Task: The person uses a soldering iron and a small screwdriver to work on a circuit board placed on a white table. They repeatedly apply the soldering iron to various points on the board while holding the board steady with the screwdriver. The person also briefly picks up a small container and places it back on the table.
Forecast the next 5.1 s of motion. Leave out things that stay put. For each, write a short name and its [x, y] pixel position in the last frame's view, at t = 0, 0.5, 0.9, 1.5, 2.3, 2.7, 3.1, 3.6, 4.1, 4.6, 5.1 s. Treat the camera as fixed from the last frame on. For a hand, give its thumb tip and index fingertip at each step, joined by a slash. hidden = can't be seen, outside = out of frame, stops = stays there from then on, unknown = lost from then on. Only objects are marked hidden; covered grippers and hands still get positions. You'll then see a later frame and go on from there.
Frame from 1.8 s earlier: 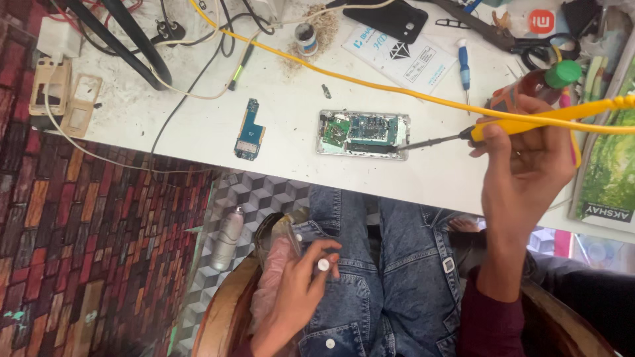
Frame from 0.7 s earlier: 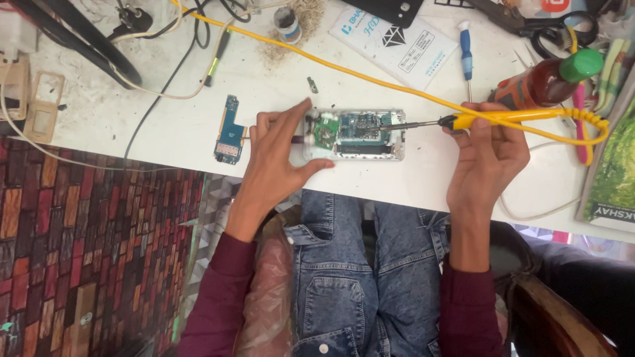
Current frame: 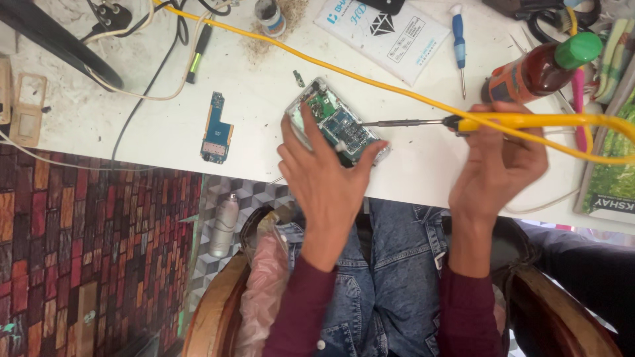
yellow soldering iron: [486, 122] [517, 130] [523, 128] [527, 135] [527, 154] [505, 158] [514, 154] [529, 151] [547, 150] [576, 122] [534, 72]
purple screwdriver with white cap: [278, 155] [270, 169] [264, 151] [384, 44] [323, 47] [293, 48] [336, 60] [341, 78] [354, 64] [383, 98] [284, 176]
opened phone with circuit board: [335, 124] [323, 116] [351, 132] [346, 143] stops
small round flux container: [270, 17] [270, 17] [270, 17] [270, 17] [270, 17] [304, 26] [352, 43] [365, 67] [372, 51] [417, 94] [417, 95]
white screen protector packet: [382, 32] [382, 32] [382, 32] [372, 17] [415, 27] [415, 27] [415, 27] [415, 27] [415, 27] [415, 27] hidden
left hand: [384, 145]/[299, 106] [370, 131]/[288, 97] [346, 170]/[325, 98] [386, 34]/[404, 8] [276, 37]/outside [315, 38]/[302, 1] [364, 57]/[354, 25] [371, 86]/[364, 55] [376, 68]/[374, 32] [405, 111]/[417, 62] [320, 198]/[289, 138]
right hand: [489, 117]/[501, 105] [509, 127]/[533, 119] [513, 125]/[537, 116] [517, 132]/[541, 127] [505, 140]/[545, 140] [492, 144]/[518, 143] [524, 142]/[537, 124] [520, 152]/[538, 134] [546, 152]/[565, 143] [580, 141]/[605, 117] [516, 90]/[534, 70]

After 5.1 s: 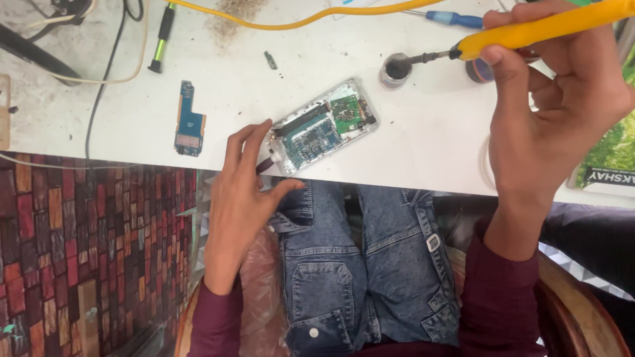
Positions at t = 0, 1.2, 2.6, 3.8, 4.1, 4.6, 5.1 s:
yellow soldering iron: [516, 36] [494, 103] [458, 107] [443, 109] [442, 109] [433, 117] [434, 116]
purple screwdriver with white cap: [264, 166] [249, 185] [250, 168] stops
left hand: [303, 186]/[266, 125] [259, 186]/[256, 180] [260, 163]/[255, 161] [255, 163]/[269, 163] stops
right hand: [498, 58]/[515, 33] [488, 99]/[511, 84] [448, 106]/[468, 91] [435, 107]/[455, 95] [431, 107]/[452, 96] [423, 120]/[445, 103] [424, 119]/[443, 109]

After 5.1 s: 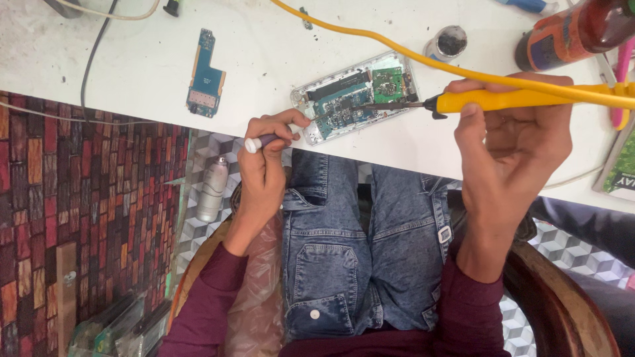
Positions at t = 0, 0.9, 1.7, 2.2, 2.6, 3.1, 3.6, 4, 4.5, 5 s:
yellow soldering iron: [483, 100] [477, 111] [480, 111] [478, 112] [475, 114] [467, 121] [470, 123] [471, 120] [472, 123] [475, 127]
purple screwdriver with white cap: [269, 140] [264, 148] [265, 146] [266, 145] [267, 143] [269, 143] [269, 143] [268, 142] [268, 135] [268, 118]
left hand: [277, 133]/[287, 133] [272, 138]/[280, 141] [277, 137]/[281, 138] [277, 137]/[281, 138] [278, 136]/[283, 137] [279, 136]/[286, 136] [279, 135]/[286, 136] [279, 132]/[286, 134] [274, 128]/[286, 130] [276, 114]/[290, 118]
right hand: [471, 103]/[496, 94] [456, 115]/[487, 99] [456, 118]/[489, 95] [457, 122]/[489, 101] [452, 123]/[482, 102] [447, 119]/[466, 107] [446, 129]/[471, 112] [448, 122]/[476, 106] [450, 124]/[477, 109] [451, 127]/[475, 111]

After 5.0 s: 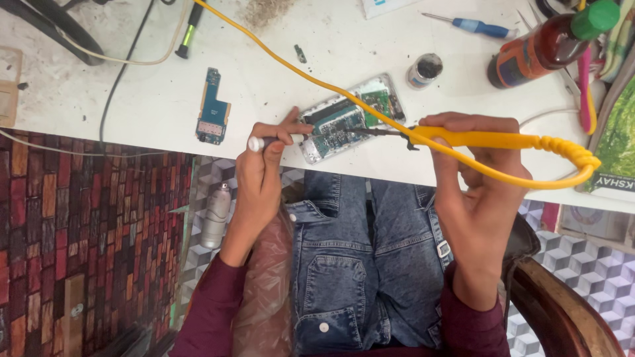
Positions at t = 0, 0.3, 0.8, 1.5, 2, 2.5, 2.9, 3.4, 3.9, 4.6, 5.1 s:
yellow soldering iron: [454, 138] [449, 144] [449, 152] [454, 146] stops
right hand: [435, 140]/[453, 124] [433, 147]/[450, 130] [435, 155]/[452, 138] [439, 148]/[456, 136] [436, 151]/[454, 138] [436, 151]/[456, 129] [434, 151]/[453, 138] [434, 154]/[449, 140] [433, 154]/[450, 140] [434, 152]/[450, 131] [436, 152]/[453, 131]

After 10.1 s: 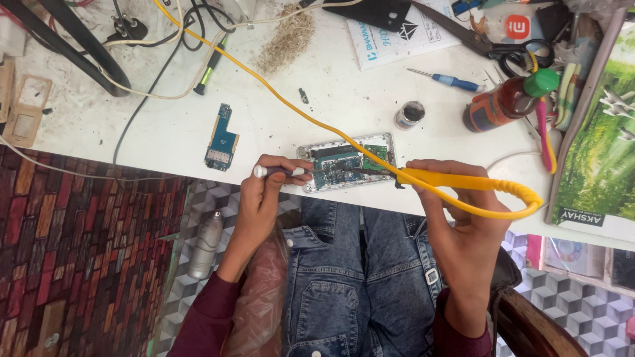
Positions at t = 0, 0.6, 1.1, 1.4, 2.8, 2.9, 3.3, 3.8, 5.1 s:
yellow soldering iron: [435, 178] [439, 182] [500, 169] [484, 158] [433, 169] [434, 168] [433, 168] [430, 171] [429, 178]
right hand: [418, 186]/[432, 163] [423, 185]/[442, 164] [485, 167]/[515, 165] [473, 155]/[504, 148] [419, 170]/[445, 152] [420, 169]/[448, 146] [419, 168]/[445, 150] [416, 171]/[442, 154] [410, 176]/[435, 166]

